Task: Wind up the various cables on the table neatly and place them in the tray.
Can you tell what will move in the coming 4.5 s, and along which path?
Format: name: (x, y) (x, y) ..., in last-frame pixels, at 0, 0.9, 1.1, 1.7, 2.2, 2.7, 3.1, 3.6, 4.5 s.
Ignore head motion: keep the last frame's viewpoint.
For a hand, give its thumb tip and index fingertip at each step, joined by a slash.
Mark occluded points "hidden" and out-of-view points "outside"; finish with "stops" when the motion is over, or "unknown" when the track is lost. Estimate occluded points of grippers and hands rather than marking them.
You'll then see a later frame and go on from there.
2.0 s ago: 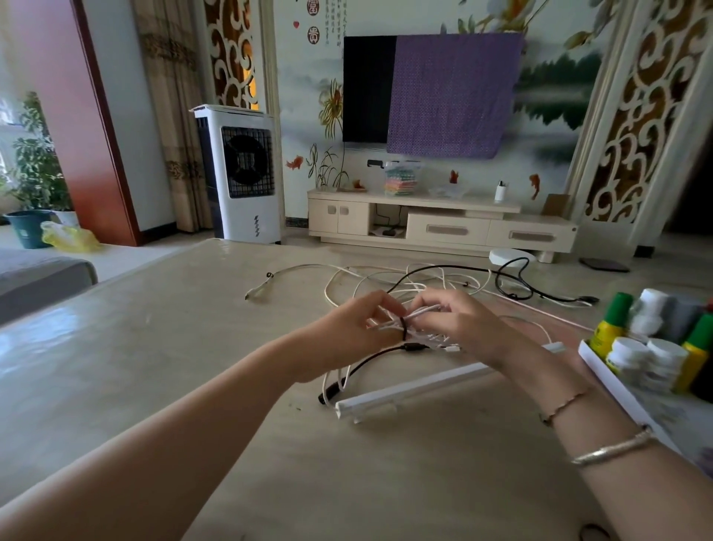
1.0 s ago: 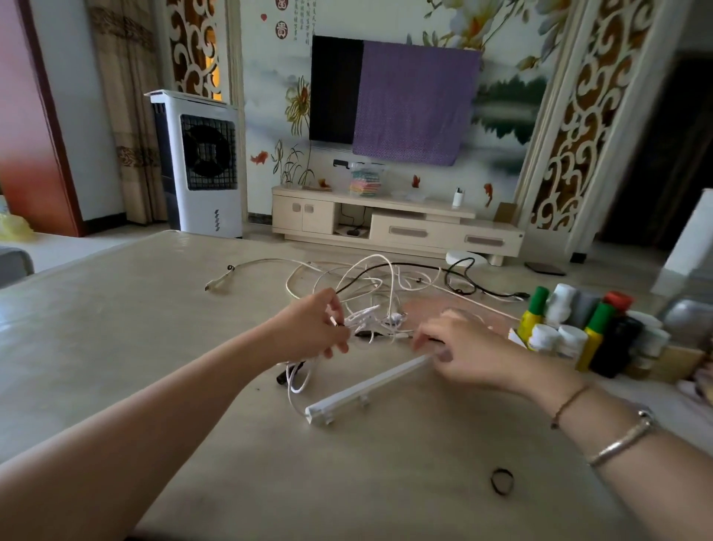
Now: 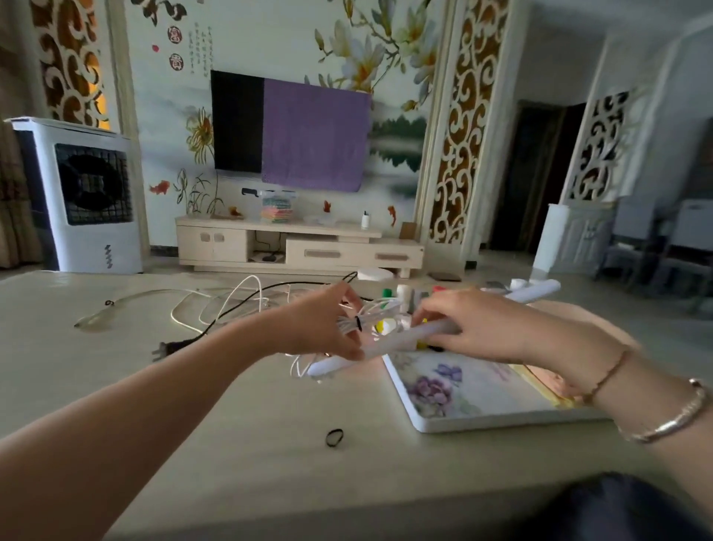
white tube light with coiled cord: (407, 338) (477, 398) (486, 405) (488, 409) (460, 404) (449, 387) stops
beige charging cable with black tie: hidden (259, 320) (259, 320) (259, 320) (259, 320) (259, 320) (236, 322) (234, 332) (271, 353)
left hand: (362, 358)/(362, 311) (460, 360)/(456, 350) (467, 372)/(465, 357) (475, 390)/(467, 351) (426, 334)/(431, 336) (215, 342)/(228, 345) (229, 334)/(220, 316) (202, 312)/(209, 321) (232, 311)/(227, 321)
right hand: (423, 340)/(412, 331) (508, 402)/(500, 390) (511, 399)/(501, 388) (515, 395)/(524, 407) (461, 376)/(456, 381) (288, 333)/(281, 320) (255, 327)/(249, 331) (272, 337)/(249, 322) (281, 305)/(282, 308)

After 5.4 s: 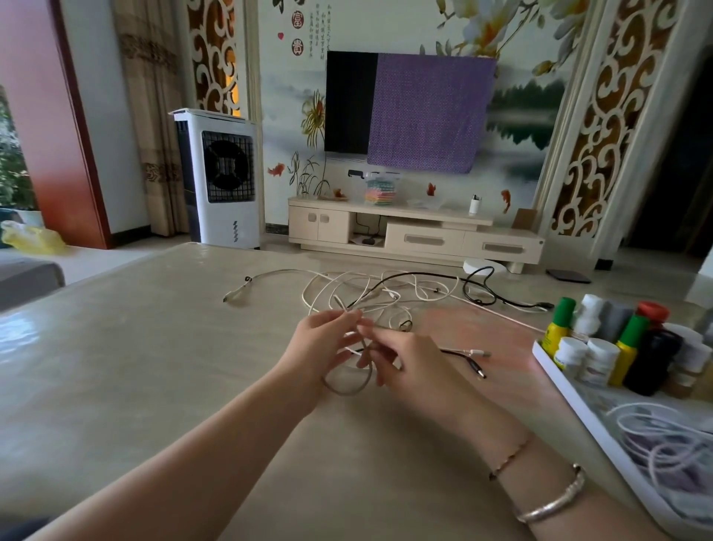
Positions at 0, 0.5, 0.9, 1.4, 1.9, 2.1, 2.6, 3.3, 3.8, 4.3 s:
beige charging cable with black tie: (356, 359) (334, 332) (322, 320) (332, 336) (335, 341) (345, 339) (358, 341) (374, 344) (349, 348) (329, 345)
left hand: (361, 314)/(368, 319) (346, 314)/(346, 320) (325, 311)/(321, 322) (347, 311)/(339, 317) (349, 352)/(333, 326) (347, 350)/(340, 333) (353, 337)/(365, 339) (393, 339)/(394, 344) (346, 324)/(348, 320) (350, 319)/(356, 320)
right hand: (368, 346)/(349, 323) (392, 332)/(377, 313) (392, 315)/(394, 318) (362, 359)/(358, 354) (378, 329)/(369, 334) (412, 321)/(415, 334) (396, 291)/(395, 310) (399, 291)/(405, 301) (375, 323)/(384, 352) (373, 346)/(375, 373)

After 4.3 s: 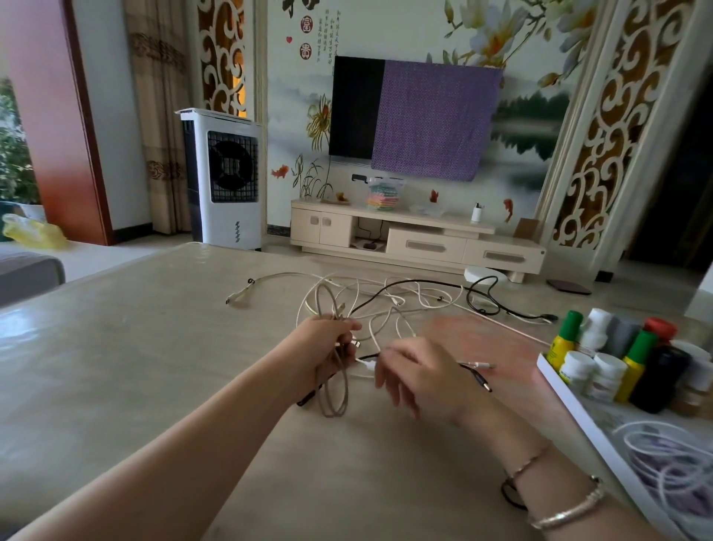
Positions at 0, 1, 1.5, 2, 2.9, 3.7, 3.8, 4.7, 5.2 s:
beige charging cable with black tie: (332, 351) (315, 306) (325, 324) (308, 307) (327, 319) (346, 334) (347, 334) (338, 324) (356, 356)
left hand: (354, 325)/(361, 327) (331, 274)/(346, 277) (347, 278)/(343, 298) (327, 267)/(315, 282) (333, 279)/(348, 289) (370, 313)/(374, 304) (371, 313)/(373, 314) (363, 297)/(351, 320) (386, 362)/(364, 374)
right hand: (378, 355)/(379, 382) (398, 296)/(403, 303) (354, 299)/(367, 313) (360, 328)/(357, 334) (351, 322)/(358, 324) (368, 326)/(371, 315) (368, 327)/(373, 321) (381, 303)/(364, 284) (413, 288)/(365, 299)

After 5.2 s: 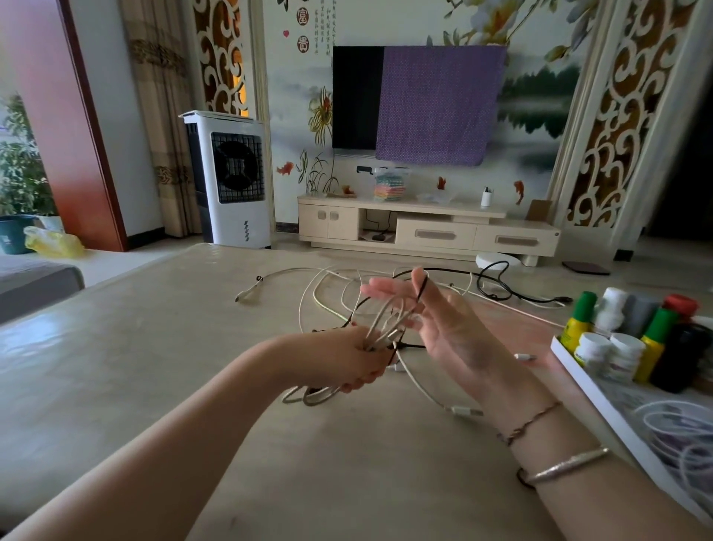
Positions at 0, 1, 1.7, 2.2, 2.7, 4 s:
beige charging cable with black tie: (362, 348) (382, 308) (381, 305) (381, 293) (387, 316) outside
left hand: (394, 353)/(372, 365) (358, 314)/(354, 313) (357, 293)/(349, 275) (334, 271)/(334, 277) (337, 285)/(340, 278) (666, 372)/(648, 358)
right hand: (415, 277)/(369, 290) (414, 301)/(412, 307) (400, 306)/(407, 313) (442, 283)/(429, 293) (423, 299)/(422, 317) outside

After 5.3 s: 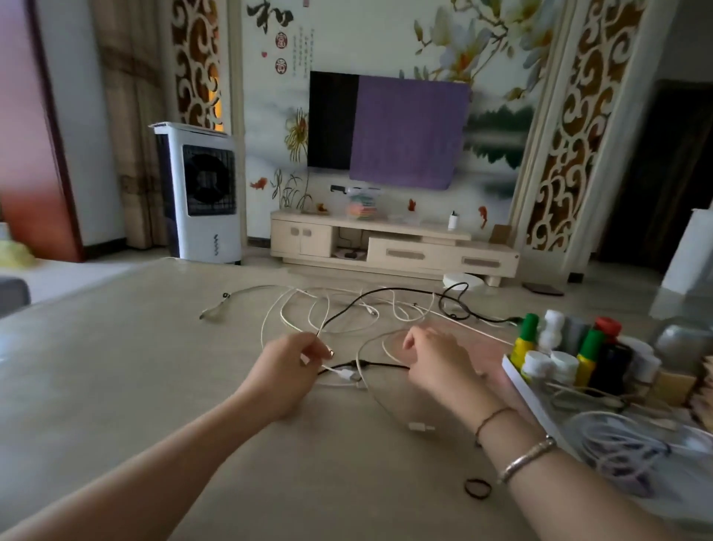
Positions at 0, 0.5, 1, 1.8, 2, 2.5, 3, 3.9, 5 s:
beige USB cable with white plugs: (365, 374) (372, 401) (345, 334) (337, 413) (344, 392) (337, 337) (354, 349) (319, 341) (324, 368)
left hand: (314, 357)/(330, 358) (359, 406)/(383, 395) (341, 329)/(355, 335) (330, 331)/(344, 356) (347, 345)/(358, 367) (337, 323)/(350, 334) (352, 338)/(364, 350) (308, 302)/(302, 316) (359, 352)/(355, 363)
right hand: (417, 359)/(405, 345) (421, 366)/(399, 366) (376, 373)/(355, 336) (364, 364)/(366, 361) (382, 344)/(380, 345) (403, 334)/(405, 342) (373, 330)/(389, 330) (393, 345)/(387, 341) (387, 365)/(387, 358)

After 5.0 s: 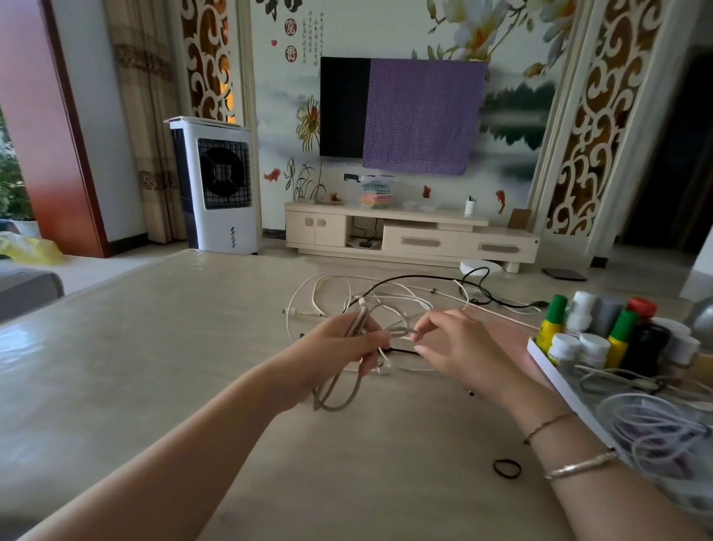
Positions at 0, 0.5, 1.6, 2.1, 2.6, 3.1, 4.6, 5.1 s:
beige USB cable with white plugs: (351, 351) (362, 334) (352, 304) (353, 331) (367, 336) (356, 335) (355, 319) (335, 308)
left hand: (387, 334)/(382, 345) (374, 326)/(372, 328) (374, 278)/(375, 289) (360, 302)/(365, 318) (386, 313)/(395, 318) (377, 313)/(375, 320) (372, 314)/(369, 322) (349, 304)/(343, 315)
right hand: (413, 348)/(414, 341) (419, 302)/(429, 313) (388, 335)/(380, 351) (405, 324)/(406, 322) (383, 330)/(395, 339) (382, 335)/(385, 331) (397, 327)/(404, 318) (376, 320)/(384, 356)

